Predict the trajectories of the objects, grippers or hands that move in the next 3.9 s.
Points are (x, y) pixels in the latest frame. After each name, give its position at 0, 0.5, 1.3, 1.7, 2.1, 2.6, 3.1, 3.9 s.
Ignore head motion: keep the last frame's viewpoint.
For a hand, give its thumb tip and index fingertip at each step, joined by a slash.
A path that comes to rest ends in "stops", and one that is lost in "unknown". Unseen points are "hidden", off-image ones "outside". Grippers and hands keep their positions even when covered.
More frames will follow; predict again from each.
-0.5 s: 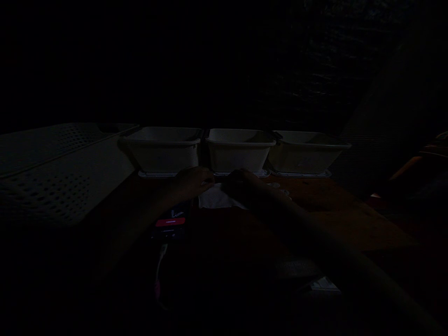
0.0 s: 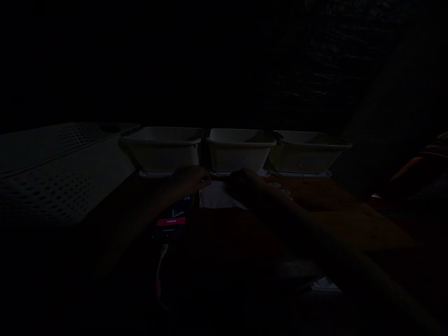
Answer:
left hand: (211, 182)/(210, 181) (208, 183)/(206, 183) (211, 182)/(205, 182) (210, 182)/(204, 183) (210, 182)/(204, 183) (210, 183)/(205, 184) (209, 184)/(211, 179) (213, 202)/(222, 193)
right hand: (233, 183)/(232, 183) (243, 180)/(240, 180) (256, 178)/(254, 180) (257, 177)/(252, 177) (261, 177)/(255, 176) (263, 176)/(259, 175) (263, 176)/(258, 175) (252, 174)/(249, 174)

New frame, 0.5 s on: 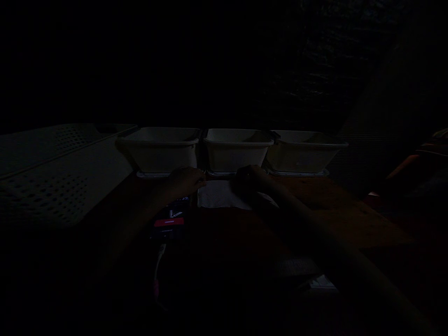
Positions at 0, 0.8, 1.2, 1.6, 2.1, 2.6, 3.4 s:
left hand: (206, 183)/(204, 183) (208, 182)/(202, 182) (208, 182)/(202, 183) (207, 182)/(202, 183) (208, 183)/(203, 184) (207, 184)/(208, 179) (210, 202)/(220, 193)
right hand: (241, 180)/(238, 180) (254, 177)/(252, 180) (254, 176)/(250, 176) (259, 176)/(253, 175) (261, 175)/(257, 174) (261, 176)/(256, 175) (250, 173)/(246, 174)

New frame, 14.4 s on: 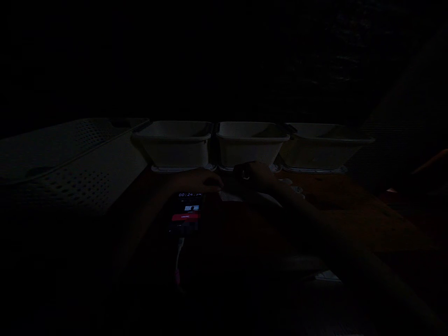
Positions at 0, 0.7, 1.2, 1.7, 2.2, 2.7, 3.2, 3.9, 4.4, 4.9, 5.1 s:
left hand: (219, 190)/(224, 189) (214, 180)/(219, 178) (216, 178)/(220, 175) (226, 176)/(226, 172) (225, 172)/(225, 168) (224, 171)/(224, 168) (222, 168)/(224, 166) (224, 172)/(226, 169) stops
right hand: (242, 178)/(238, 177) (231, 186)/(230, 185) (231, 189)/(228, 186) (230, 179)/(225, 173) (235, 175)/(230, 175) (235, 175)/(230, 175) (235, 175)/(230, 175) (232, 176)/(231, 175) (232, 177)/(226, 173) stops

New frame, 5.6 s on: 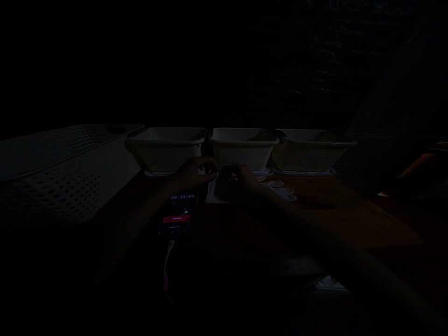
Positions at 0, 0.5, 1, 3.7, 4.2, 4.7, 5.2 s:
left hand: (216, 174)/(217, 172) (217, 175)/(218, 173) (221, 175)/(221, 173) (218, 170)/(215, 167) (215, 167)/(212, 165) (223, 172)/(220, 169) (221, 171)/(220, 169)
right hand: (223, 177)/(219, 176) (223, 177)/(220, 177) (225, 178)/(223, 178) (227, 176)/(226, 175) (229, 172)/(230, 173) (224, 174)/(223, 171) (224, 174)/(223, 173)

